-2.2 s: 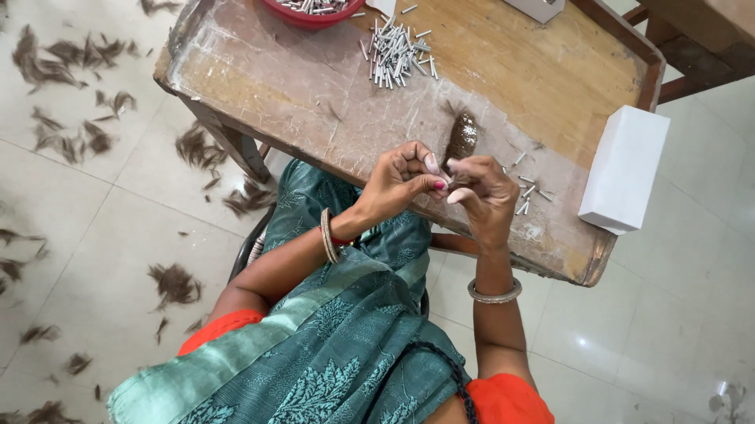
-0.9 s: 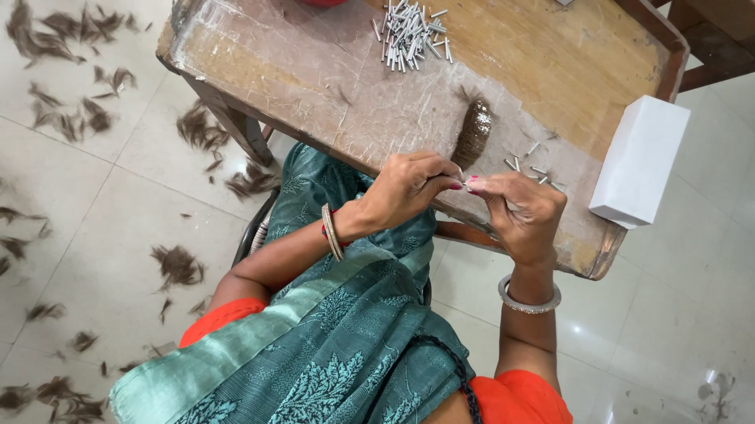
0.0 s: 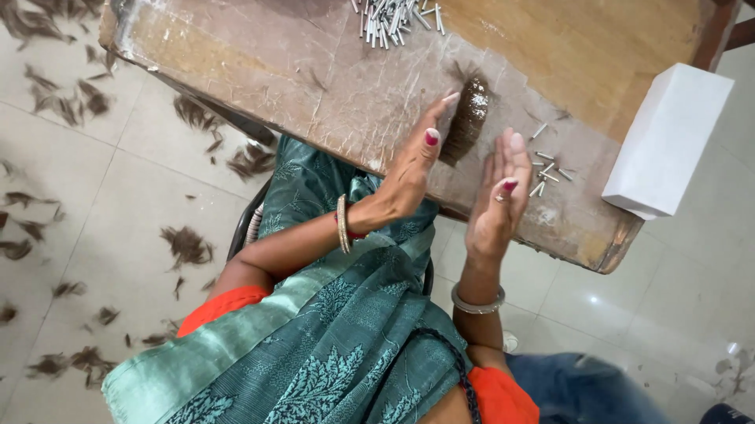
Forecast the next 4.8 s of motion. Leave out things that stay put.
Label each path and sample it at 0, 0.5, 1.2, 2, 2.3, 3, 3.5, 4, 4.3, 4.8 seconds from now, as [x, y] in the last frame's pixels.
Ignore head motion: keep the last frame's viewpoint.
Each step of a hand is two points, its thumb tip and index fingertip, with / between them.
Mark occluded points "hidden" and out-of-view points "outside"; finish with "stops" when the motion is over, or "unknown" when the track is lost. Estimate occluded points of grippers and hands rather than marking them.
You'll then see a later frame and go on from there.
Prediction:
small tuft of brown hair: hidden hidden hidden [458, 174] [465, 177] [466, 168] [464, 155] [467, 157] [486, 153] hidden
left hand: [432, 137]/[453, 96] [389, 130]/[406, 81] [414, 129]/[428, 88] [433, 166]/[434, 156] [445, 182]/[462, 156] [456, 164]/[454, 157] [451, 150]/[449, 144] [459, 151]/[459, 157] [470, 127]/[468, 129] [379, 34]/[378, 36]
right hand: [498, 177]/[521, 137] [451, 186]/[462, 178] [452, 163]/[461, 156] [453, 174]/[464, 172] [472, 180]/[472, 177] [467, 173]/[466, 169] [491, 163]/[495, 157] [461, 157]/[469, 154] [489, 150]/[489, 155] [479, 183]/[476, 187]

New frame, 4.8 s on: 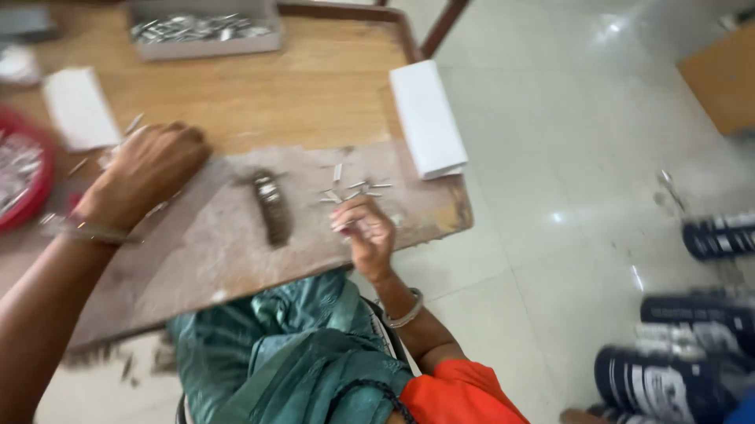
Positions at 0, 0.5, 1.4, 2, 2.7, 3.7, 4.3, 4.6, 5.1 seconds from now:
small silver metal ferrule: hidden [258, 211] [311, 227] stops
left hand: [192, 156]/[192, 158] [244, 220]/[249, 213] [304, 232]/[302, 226] [307, 212]/[313, 216] [296, 234]/[294, 219] [295, 231]/[297, 222] [285, 236]/[289, 228] [275, 232]/[284, 227] [293, 227]/[292, 222]
right hand: [339, 224]/[340, 227] [318, 235]/[315, 240] [319, 233]/[313, 225] [310, 214]/[310, 211] [338, 215]/[342, 213] [335, 221]/[336, 213] [320, 224]/[321, 222] [312, 221]/[312, 219] [311, 224]/[310, 217]

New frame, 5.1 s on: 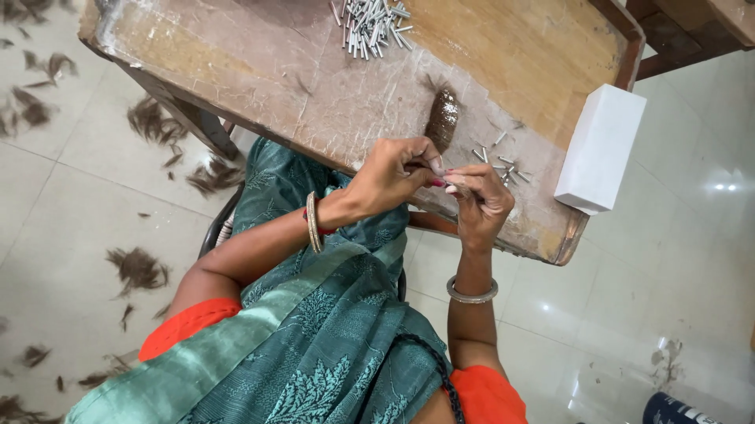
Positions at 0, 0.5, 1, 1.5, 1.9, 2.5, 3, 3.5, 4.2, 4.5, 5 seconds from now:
small silver metal ferrule: [444, 181] [445, 172] [449, 173] [452, 180] [457, 189] hidden hidden hidden hidden hidden hidden
small tuft of brown hair: hidden hidden hidden hidden hidden hidden hidden hidden hidden [434, 171] [457, 180]
left hand: [431, 173]/[435, 168] [435, 169]/[427, 159] [440, 170]/[435, 163] [441, 180]/[443, 169] [445, 188]/[448, 179] [431, 137]/[445, 111] [391, 134]/[405, 94] [391, 128]/[408, 93] [422, 172]/[434, 157] [423, 175]/[420, 169] [431, 181]/[442, 157]
right hand: [452, 182]/[453, 175] [457, 192]/[479, 150] [469, 177]/[460, 168] [474, 178]/[462, 174] [473, 186]/[467, 182] [487, 182]/[516, 152] [449, 195]/[464, 184] [439, 172]/[447, 162] [433, 171]/[444, 168] [430, 176]/[443, 169] [462, 185]/[463, 180]

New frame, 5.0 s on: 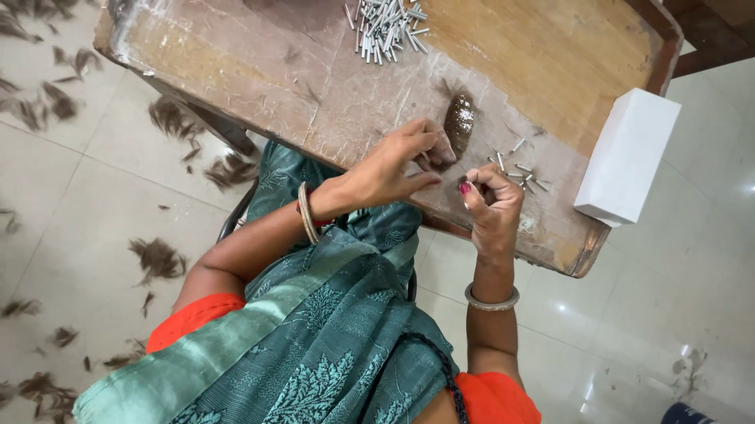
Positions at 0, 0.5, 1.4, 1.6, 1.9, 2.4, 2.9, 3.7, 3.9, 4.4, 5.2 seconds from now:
small silver metal ferrule: hidden hidden hidden hidden hidden [489, 127] [472, 169] [464, 166] [462, 165] stops
small tuft of brown hair: [462, 180] [460, 192] [473, 177] [490, 177] hidden hidden hidden hidden hidden [471, 158] [470, 165]
left hand: [435, 180]/[447, 156] [450, 202]/[462, 191] [462, 172]/[468, 173] [475, 167]/[479, 171] outside [467, 117]/[477, 119] [451, 185]/[471, 170] [459, 146]/[460, 154] [458, 152]/[459, 160] [446, 161]/[454, 150] [443, 162]/[454, 155]
right hand: [468, 185]/[469, 180] [464, 199]/[458, 195] [475, 177]/[477, 178] [489, 174]/[488, 178] [521, 179]/[517, 187] [486, 166]/[493, 160] [464, 176]/[464, 160] [466, 158]/[472, 149] [464, 157]/[465, 157] [477, 168]/[482, 165] [472, 171]/[476, 169]

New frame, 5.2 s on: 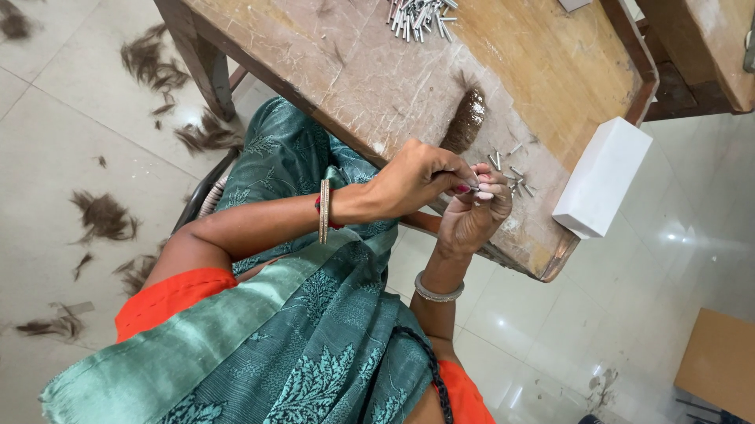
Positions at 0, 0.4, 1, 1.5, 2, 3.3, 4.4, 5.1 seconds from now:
small silver metal ferrule: [473, 191] [468, 184] [455, 170] [463, 171] [470, 178] [481, 183] hidden hidden
left hand: [460, 182]/[471, 177] [456, 179]/[458, 170] [445, 170]/[452, 158] [451, 161]/[448, 141] [455, 165]/[450, 142] [467, 184]/[470, 175] [473, 147]/[477, 102] [439, 148]/[453, 109]
right hand: [481, 195]/[485, 192] [479, 182]/[478, 186] [469, 171]/[466, 167] [467, 173]/[466, 156] [489, 182]/[485, 166] [494, 185]/[499, 183] [509, 197]/[545, 177] [465, 186]/[478, 177]

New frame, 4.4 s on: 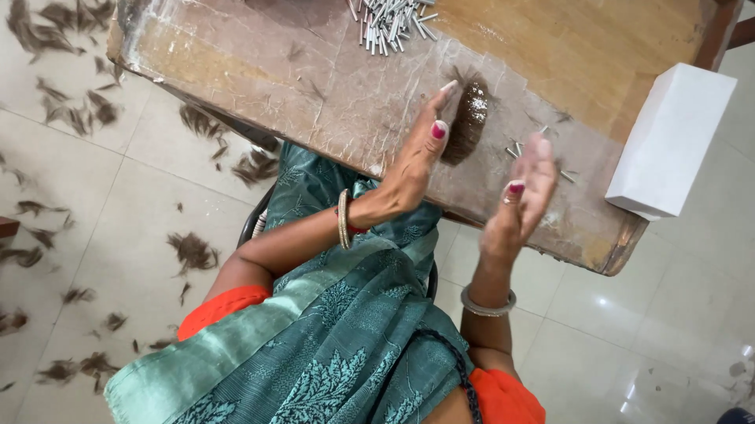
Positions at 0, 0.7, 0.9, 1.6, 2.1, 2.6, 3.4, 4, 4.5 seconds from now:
small tuft of brown hair: hidden hidden hidden [458, 172] [474, 193] [479, 165] [484, 150] hidden hidden
left hand: [448, 135]/[453, 85] [413, 143]/[431, 98] [413, 138]/[435, 98] [444, 172]/[449, 157] [460, 204]/[487, 176] [466, 170]/[469, 166] [470, 147]/[480, 147] [438, 37]/[429, 45] [483, 88]/[476, 83]
right hand: [506, 176]/[550, 146] [464, 172]/[475, 161] [468, 165]/[476, 157] [466, 177]/[472, 171] [479, 195]/[476, 182] [480, 168]/[478, 155] [477, 155]/[490, 145] [539, 160]/[539, 163] [525, 161]/[523, 158]

